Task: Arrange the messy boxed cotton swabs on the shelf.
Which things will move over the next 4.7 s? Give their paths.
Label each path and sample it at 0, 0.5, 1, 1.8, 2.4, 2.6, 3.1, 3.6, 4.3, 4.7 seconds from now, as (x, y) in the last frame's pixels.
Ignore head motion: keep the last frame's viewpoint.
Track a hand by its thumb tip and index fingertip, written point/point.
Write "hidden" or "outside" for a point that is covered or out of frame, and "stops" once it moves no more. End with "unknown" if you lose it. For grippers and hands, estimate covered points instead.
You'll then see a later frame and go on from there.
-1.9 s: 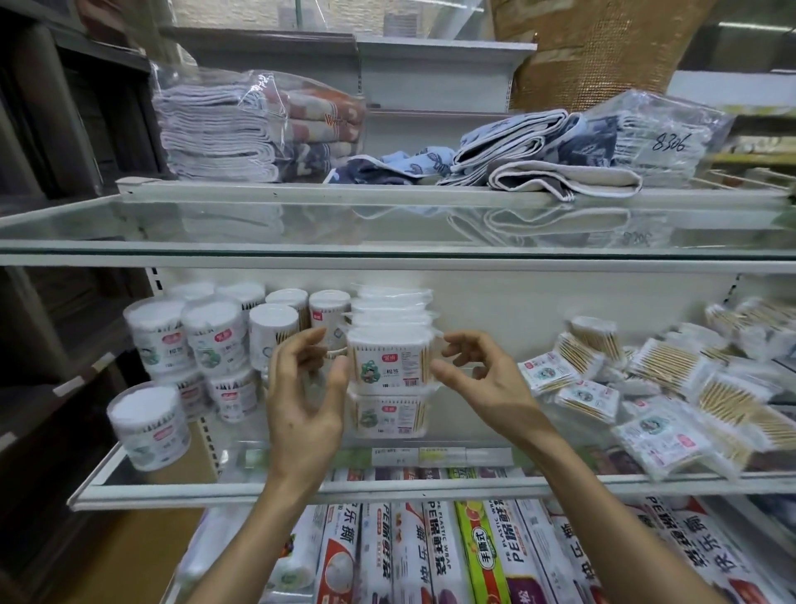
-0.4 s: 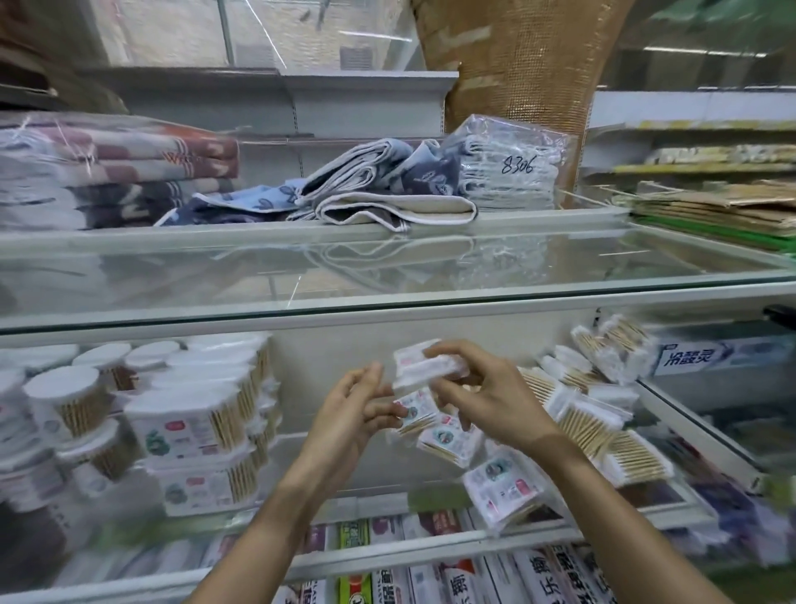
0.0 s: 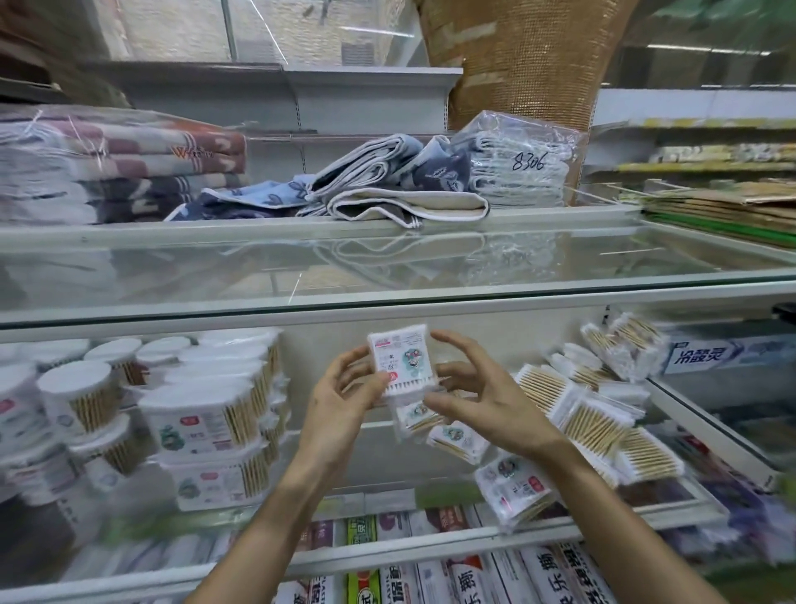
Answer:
small pack of cotton swabs: (403, 361) (389, 372) (397, 395) (324, 386) (319, 377) stops
small pack of cotton swabs: (419, 415) (419, 415) (419, 415) (419, 415) (419, 415) (424, 407) (413, 385) (400, 374) (389, 387) (385, 386)
left hand: (387, 376)/(375, 350) (377, 374)/(352, 335) (381, 395)/(380, 373) (329, 424)/(333, 405) (408, 420)/(399, 387) (422, 435)/(415, 384) (402, 412)/(405, 342) (379, 373)/(375, 356) (358, 403)/(364, 392) (364, 403)/(364, 392)
right hand: (425, 398)/(430, 333) (422, 376)/(417, 362) (405, 360)/(398, 331) (344, 376)/(340, 360) (402, 346)/(399, 330) (432, 346)/(426, 333) (419, 367)/(420, 353) (410, 387)/(404, 368) (401, 383)/(409, 380) (395, 382)/(408, 380)

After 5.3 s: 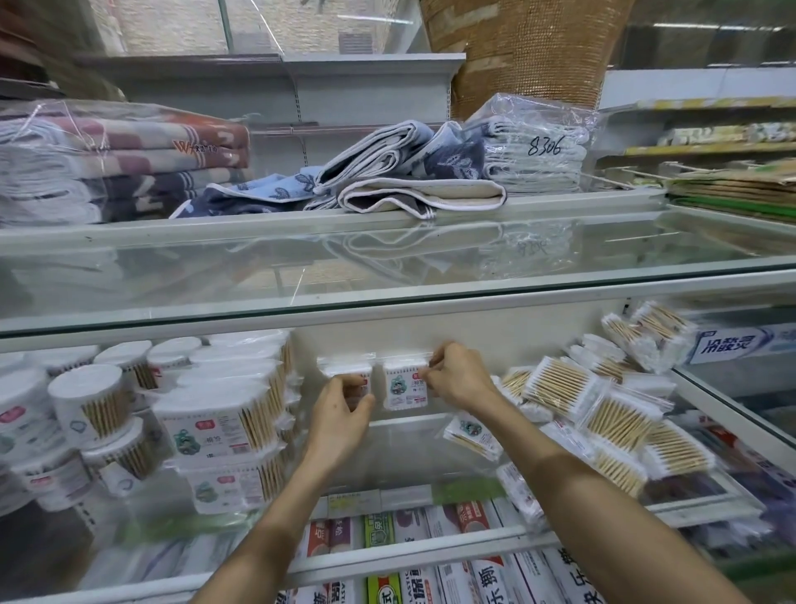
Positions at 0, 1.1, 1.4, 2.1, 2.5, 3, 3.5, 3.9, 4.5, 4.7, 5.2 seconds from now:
small pack of cotton swabs: hidden (400, 385) (390, 387) (350, 390) (332, 403) (344, 393) stops
small pack of cotton swabs: (473, 436) (473, 436) (473, 436) (473, 436) (473, 436) (473, 436) (444, 398) (409, 393) (410, 397) (407, 398) (409, 391)
left hand: (372, 392)/(363, 380) (402, 374)/(414, 375) (384, 380)/(392, 378) (357, 419)/(347, 408) (368, 438)/(352, 402) (387, 428)/(380, 400) (426, 410)/(415, 403) (391, 385)/(385, 374) (387, 410)/(392, 405) (398, 417)/(399, 398) (412, 420)/(408, 394)
right hand: (421, 371)/(430, 372) (414, 382)/(410, 373) (423, 353)/(421, 346) (370, 378)/(377, 372) (349, 397)/(365, 389) (398, 390)/(415, 366) (432, 430)/(432, 360) (432, 389)/(431, 361) (421, 394)/(427, 388) (419, 394)/(424, 391) (421, 389)/(429, 384)

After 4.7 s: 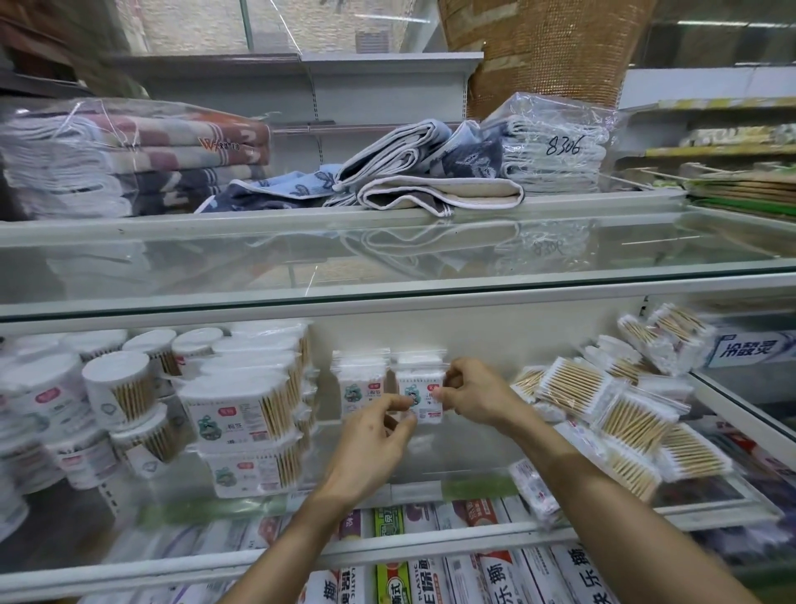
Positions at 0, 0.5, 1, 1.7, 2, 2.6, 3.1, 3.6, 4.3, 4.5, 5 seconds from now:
small pack of cotton swabs: (535, 488) (535, 488) (535, 488) (442, 371) (423, 372) (361, 405) stops
small pack of cotton swabs: (576, 385) (576, 385) (576, 385) (576, 385) (576, 385) (576, 385) (576, 385) (571, 381) (544, 379) (513, 369) (458, 370)
left hand: (412, 410)/(412, 392) (425, 414)/(421, 389) (562, 512)/(531, 428) (455, 400)/(413, 352) (400, 392)/(399, 380) (378, 432)/(379, 415) (385, 434)/(375, 401) (491, 407)/(493, 395) (526, 392)/(529, 366) (497, 374)/(494, 363) (437, 386)/(432, 378)
right hand: (432, 389)/(438, 386) (434, 384)/(442, 380) (501, 332)/(503, 324) (443, 370)/(441, 361) (437, 365)/(426, 355) (376, 395)/(378, 378) (375, 389)/(380, 366) (536, 387)/(538, 350) (545, 379)/(540, 351) (536, 354)/(527, 335) (473, 353)/(469, 352)

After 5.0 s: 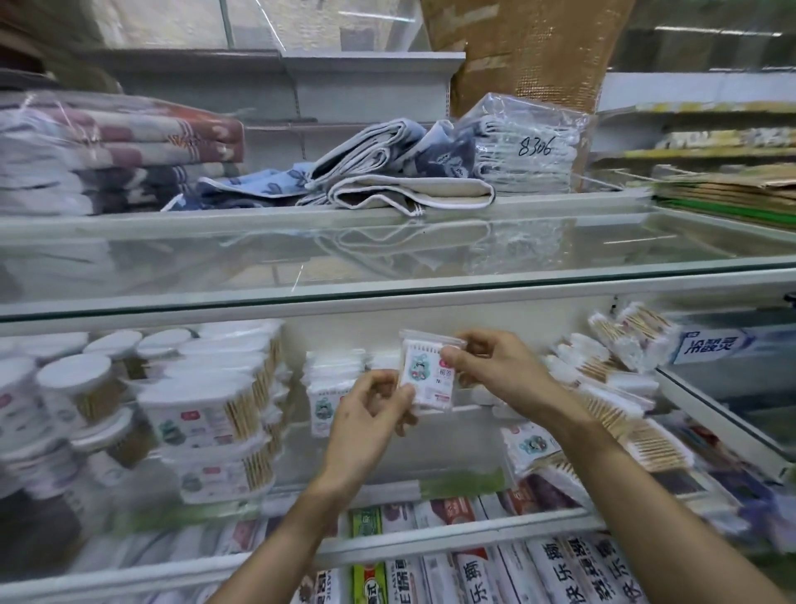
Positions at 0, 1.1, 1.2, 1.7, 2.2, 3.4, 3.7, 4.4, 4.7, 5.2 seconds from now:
small pack of cotton swabs: (429, 370) (393, 401) (393, 401) (393, 401) (393, 401) (393, 401) (393, 401) (393, 401) hidden hidden
small pack of cotton swabs: (531, 446) (531, 446) (531, 446) (513, 409) (448, 364) (333, 422) stops
small pack of cotton swabs: (496, 385) (496, 385) (496, 385) (496, 385) (496, 385) (496, 385) (498, 390) (487, 394) (483, 419) (443, 382)
left hand: (408, 386)/(403, 378) (503, 459)/(486, 407) (541, 479)/(517, 408) (505, 434)/(507, 365) (432, 385)/(411, 349) (351, 445)/(346, 420) (398, 429)/(399, 408) (451, 388)/(446, 372) (465, 397)/(450, 366) (437, 398)/(424, 364)
right hand: (444, 353)/(440, 352) (495, 324)/(495, 330) (522, 328)/(523, 333) (526, 367)/(519, 369) (467, 370)/(468, 365) (367, 409)/(372, 400) (480, 406)/(480, 380) (503, 371)/(503, 376) (477, 387)/(471, 376) (461, 385)/(455, 373)

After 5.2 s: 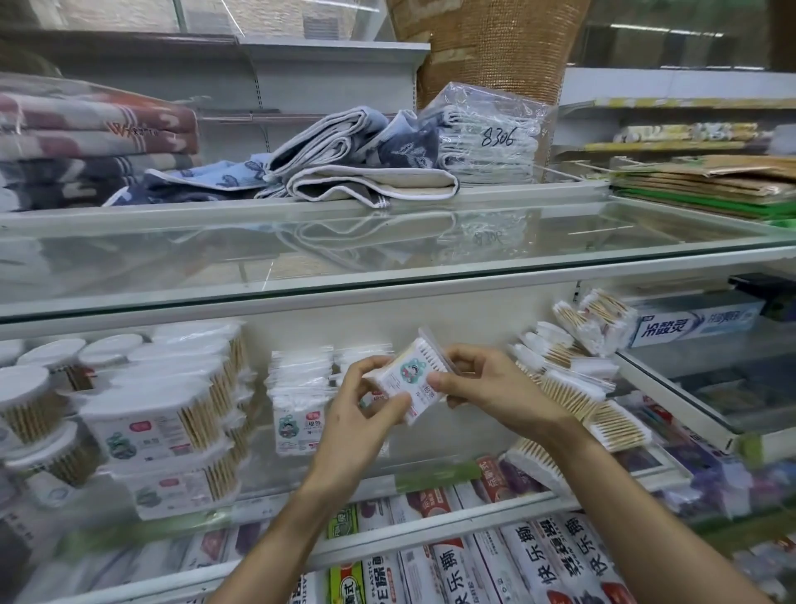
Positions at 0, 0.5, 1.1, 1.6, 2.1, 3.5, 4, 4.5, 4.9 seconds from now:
small pack of cotton swabs: (413, 376) (370, 408) (365, 409) (365, 409) (365, 409) (365, 409) (365, 409) (365, 409) hidden
small pack of cotton swabs: (486, 385) (486, 385) (460, 386) (442, 366) (399, 373) (297, 444) stops
small pack of cotton swabs: (539, 461) (539, 461) (539, 461) (539, 461) (539, 461) hidden (573, 462) (444, 386) (386, 401)
left hand: (407, 392)/(392, 359) (367, 433)/(380, 427) (376, 417)/(387, 400) (402, 389)/(393, 364) (386, 386)/(376, 357) (377, 441)/(384, 436) (595, 480)/(563, 436) (422, 370)/(445, 371) (351, 400)/(349, 387)
right hand: (430, 378)/(425, 366) (371, 401)/(369, 379) (465, 403)/(437, 366) (454, 363)/(445, 357) (429, 388)/(421, 371) (394, 364)/(392, 362) (574, 351)/(571, 347) (480, 353)/(471, 360) (405, 372)/(407, 370)

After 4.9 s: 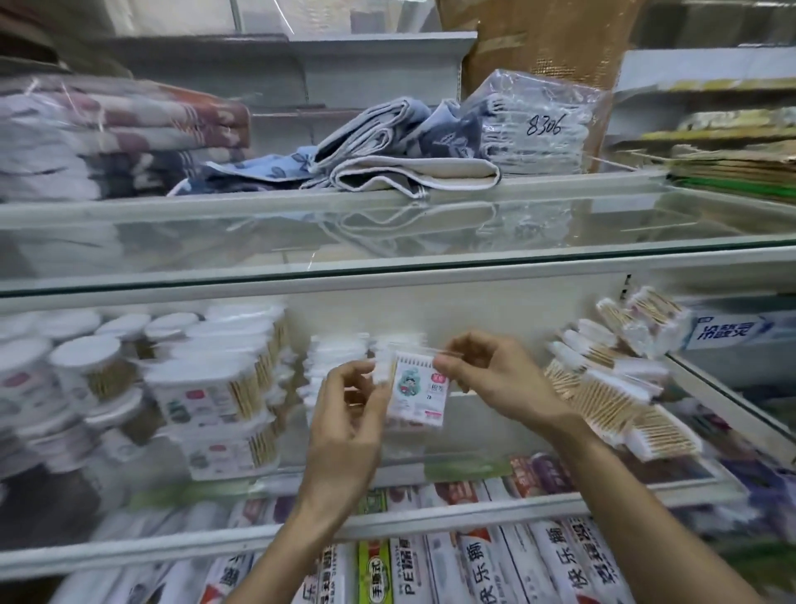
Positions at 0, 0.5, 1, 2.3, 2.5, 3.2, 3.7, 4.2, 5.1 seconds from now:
small pack of cotton swabs: (418, 387) (395, 415) stops
small pack of cotton swabs: (606, 405) (606, 405) (606, 405) (526, 355) (481, 341) (339, 316) (327, 323) stops
left hand: (384, 384)/(382, 372) (382, 434)/(401, 431) (396, 439)/(413, 437) (523, 365)/(525, 356) (468, 350)/(482, 340) (336, 383)/(334, 368) (336, 382)/(337, 367) (342, 386)/(342, 371) (358, 382)/(357, 371)
right hand: (437, 361)/(440, 360) (400, 390)/(406, 385) (403, 389)/(406, 380) (556, 308)/(552, 314) (525, 319)/(518, 325) (352, 300)/(356, 308) (338, 308)/(351, 323) (346, 312)/(369, 332) (343, 310)/(355, 309)

